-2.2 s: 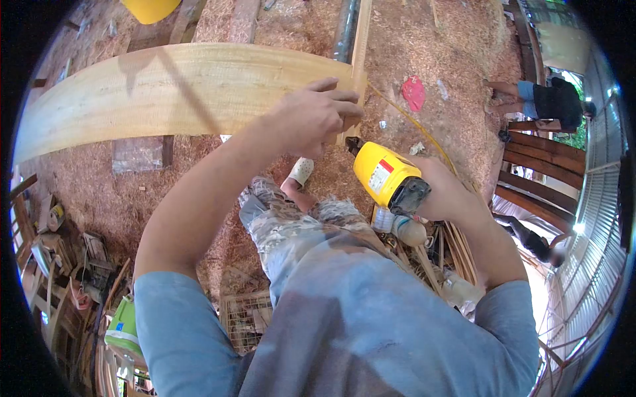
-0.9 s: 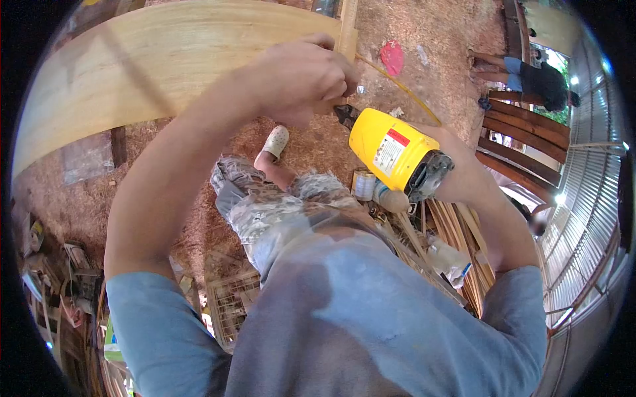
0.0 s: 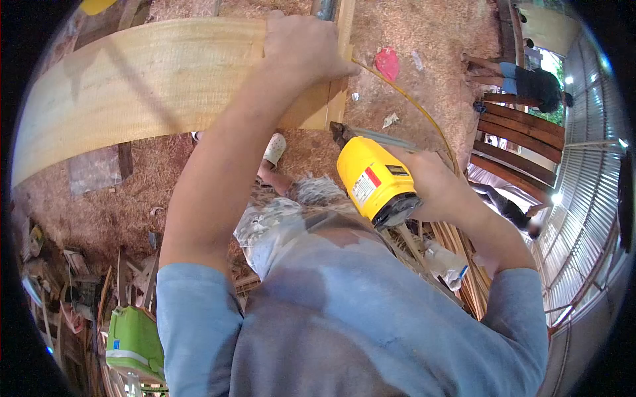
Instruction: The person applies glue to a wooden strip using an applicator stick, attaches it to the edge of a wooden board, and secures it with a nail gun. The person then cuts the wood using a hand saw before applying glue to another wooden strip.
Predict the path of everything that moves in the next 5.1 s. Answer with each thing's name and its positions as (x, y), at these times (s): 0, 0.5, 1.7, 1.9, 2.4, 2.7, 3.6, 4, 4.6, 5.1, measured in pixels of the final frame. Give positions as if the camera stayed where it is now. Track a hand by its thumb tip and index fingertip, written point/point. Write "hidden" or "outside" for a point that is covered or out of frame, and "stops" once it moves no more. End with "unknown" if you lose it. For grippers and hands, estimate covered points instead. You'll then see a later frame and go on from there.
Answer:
yellow nail gun: (376, 179) (358, 182) (358, 185) (357, 185) (427, 149) (441, 74) (404, 22) (397, 25) (398, 20) (401, 19)
long wide wooden board: (154, 81) (151, 78) (137, 86) (128, 84) (105, 86) (118, 79) (138, 90) (144, 78) (142, 89) (143, 85)
thin wooden strip: (342, 55) (363, 53) (340, 63) (342, 60) (350, 48) (357, 36) (348, 36) (354, 31) (345, 34) (350, 30)
left hand: (357, 68)/(318, 43) (371, 73)/(334, 56) (344, 71)/(310, 57) (346, 70)/(312, 57) (352, 70)/(321, 57) (356, 58)/(321, 38) (338, 69)/(312, 55) (340, 76)/(314, 76) (339, 70)/(309, 55) (345, 63)/(320, 56)
right hand: (385, 205)/(374, 157) (384, 200)/(380, 173) (375, 200)/(370, 164) (379, 203)/(375, 171) (433, 180)/(425, 140) (443, 106)/(432, 77) (426, 58)/(410, 47) (420, 55)/(403, 40) (423, 50)/(404, 39) (424, 50)/(397, 34)

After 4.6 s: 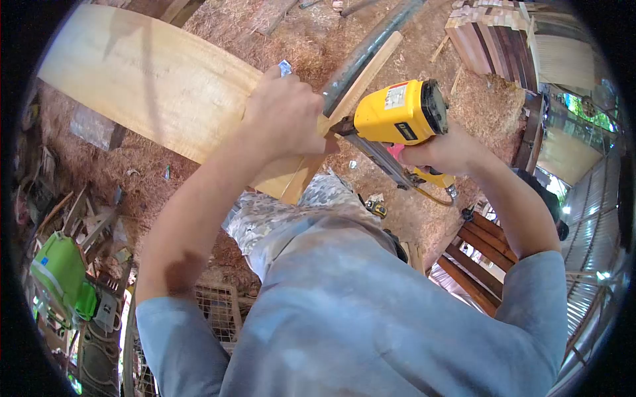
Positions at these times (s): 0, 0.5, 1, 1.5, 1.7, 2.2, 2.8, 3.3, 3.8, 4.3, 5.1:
yellow nail gun: (396, 115) (398, 116) (391, 114) (365, 144) (410, 196) (433, 203) (389, 150) (389, 151) (387, 147) (390, 149) (390, 142)
long wide wooden board: (154, 81) (155, 80) (155, 76) (211, 83) (213, 79) (144, 77) (151, 76) (154, 90) (170, 96) (181, 102) (185, 104)
thin wooden strip: (340, 111) (345, 110) (347, 108) (297, 185) (302, 177) (347, 125) (337, 118) (339, 120) (332, 127) stops
left hand: (320, 142)/(301, 117) (327, 139)/(309, 123) (326, 141)/(309, 118) (312, 142)/(303, 118) (316, 147)/(295, 116) (271, 115)/(249, 120) (313, 156)/(286, 128) (309, 153)/(294, 128) (262, 186)/(226, 183) (308, 171)/(275, 164) (298, 182)/(272, 172)
right hand: (404, 154)/(393, 136) (404, 155)/(388, 129) (401, 151)/(382, 128) (359, 179)/(359, 154) (396, 228)/(398, 198) (419, 241)/(424, 203) (384, 194)/(379, 160) (385, 190)/(384, 171) (389, 184)/(381, 154) (387, 186)/(378, 156) (390, 185)/(384, 166)

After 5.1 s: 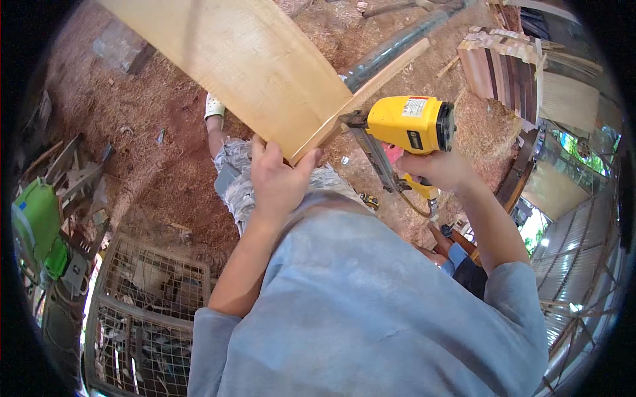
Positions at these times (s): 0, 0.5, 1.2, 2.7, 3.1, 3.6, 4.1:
yellow nail gun: (405, 126) (394, 132) (392, 135) (384, 138) (382, 143) (414, 184) (399, 201)
long wide wooden board: (224, 45) (229, 56) (232, 51) (230, 55) (222, 45) outside outside
thin wooden strip: (354, 102) (354, 104) (356, 102) (354, 103) (354, 104) (367, 98) (364, 92)
left hand: (313, 147)/(290, 131) (312, 154)/(299, 142) (316, 150)/(306, 147) (304, 164)/(287, 175) (302, 164)/(289, 174) (350, 123)/(340, 95) (294, 122)/(286, 129)
right hand: (400, 165)/(396, 148) (394, 175)/(387, 154) (393, 172)/(385, 142) (385, 175)/(378, 153) (382, 180)/(374, 152) (397, 200)/(406, 180) (386, 215)/(398, 199)

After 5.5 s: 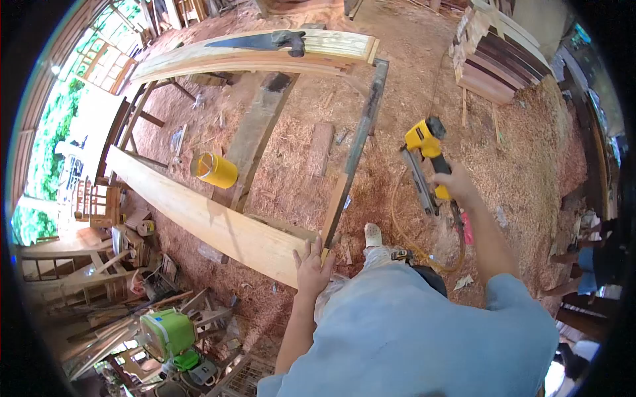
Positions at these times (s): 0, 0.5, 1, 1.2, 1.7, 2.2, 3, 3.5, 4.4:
yellow nail gun: (425, 147) (430, 73) (403, 49) (392, 47) (379, 51) (380, 46) (378, 43) (380, 48) (375, 72)
long wide wooden board: (209, 220) (208, 221) (201, 192) (199, 186) (206, 189) (180, 178) (180, 178) (194, 201) (222, 229)
yellow glue bucket with applicator stick: (215, 170) (215, 170) (215, 170) (215, 170) (215, 170) (215, 170) (228, 141) (229, 136) (229, 136)
left hand: (332, 256)/(321, 242) (333, 255)/(325, 257) (326, 257)/(301, 246) (327, 259)/(301, 247) (325, 245)/(296, 241) (231, 190)/(217, 197) (234, 145)/(224, 157) (267, 240)/(262, 252) (275, 269)/(285, 276)
right hand: (435, 173)/(437, 172) (449, 92)/(453, 95) (412, 58)/(411, 67) (397, 59)/(395, 66) (381, 69)/(382, 76) (380, 74)/(383, 80) (378, 73)/(382, 78) (378, 75)/(381, 81) (394, 113)/(396, 117)

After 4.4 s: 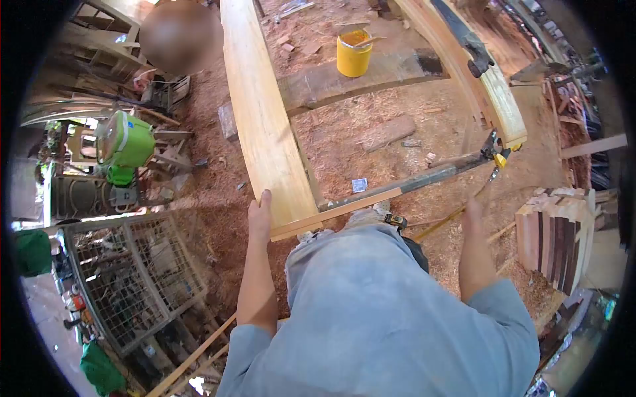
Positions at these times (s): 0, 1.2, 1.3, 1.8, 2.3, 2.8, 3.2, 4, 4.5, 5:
long wide wooden board: (260, 114) (241, 87) (236, 89) (222, 124) (222, 124) (253, 121) (257, 117) (265, 127) (264, 122) (264, 114)
hand saw with dark handle: (462, 35) (451, 22) (453, 22) (522, 28) (510, 262) (355, 293) (343, 309) (330, 273) (334, 283) (345, 312)
left hand: (265, 190)/(266, 201) (307, 240)/(305, 233) (302, 238)/(299, 228) (233, 246)/(232, 243) (241, 179)/(237, 179) (294, 156)/(282, 151) stops
right hand: (469, 187)/(466, 189) (455, 40)/(455, 44) (440, 41)/(444, 46) (492, 77)/(482, 81) (472, 361)/(464, 341) (365, 343)/(383, 318) (351, 355)/(369, 329) (340, 308)/(351, 284) (347, 323)/(357, 299) (356, 354)/(367, 331)

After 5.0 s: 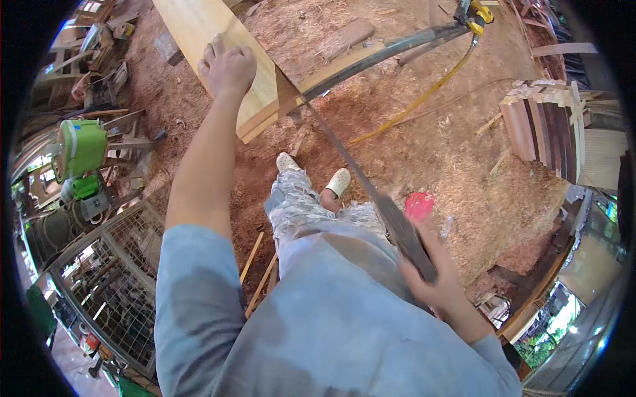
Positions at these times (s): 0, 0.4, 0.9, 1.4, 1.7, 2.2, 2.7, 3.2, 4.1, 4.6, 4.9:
long wide wooden board: (204, 28) (189, 16) (189, 16) (189, 16) (189, 16) (189, 16) (191, 13) (195, 21) (194, 9) (210, 54) (264, 144)
thin wooden strip: (298, 93) (298, 93) (350, 62) (349, 66) (346, 71) (252, 15) (311, 76) (317, 76) (203, 48) (218, 123) hidden
hand saw with dark handle: (370, 189) (348, 160) (340, 141) (316, 111) (360, 142) (421, 77) outside outside outside stops
left hand: (242, 44)/(234, 46) (285, 26)/(276, 19) (336, 82)/(334, 68) (340, 87)/(337, 74) (340, 89)/(337, 78) (254, 40)/(249, 42) (302, 91)/(289, 102) (296, 95)/(293, 99) (211, 60)/(216, 68) (219, 139)/(230, 138) (215, 72)/(225, 68)
right hand: (403, 254)/(407, 212) (376, 224)/(381, 182) (366, 200)/(370, 158) (325, 147)/(332, 112) (377, 206)/(383, 164) (467, 171)/(460, 154) outside outside (251, 55)/(270, 66) (308, 171)/(317, 174) (343, 274)/(349, 272)

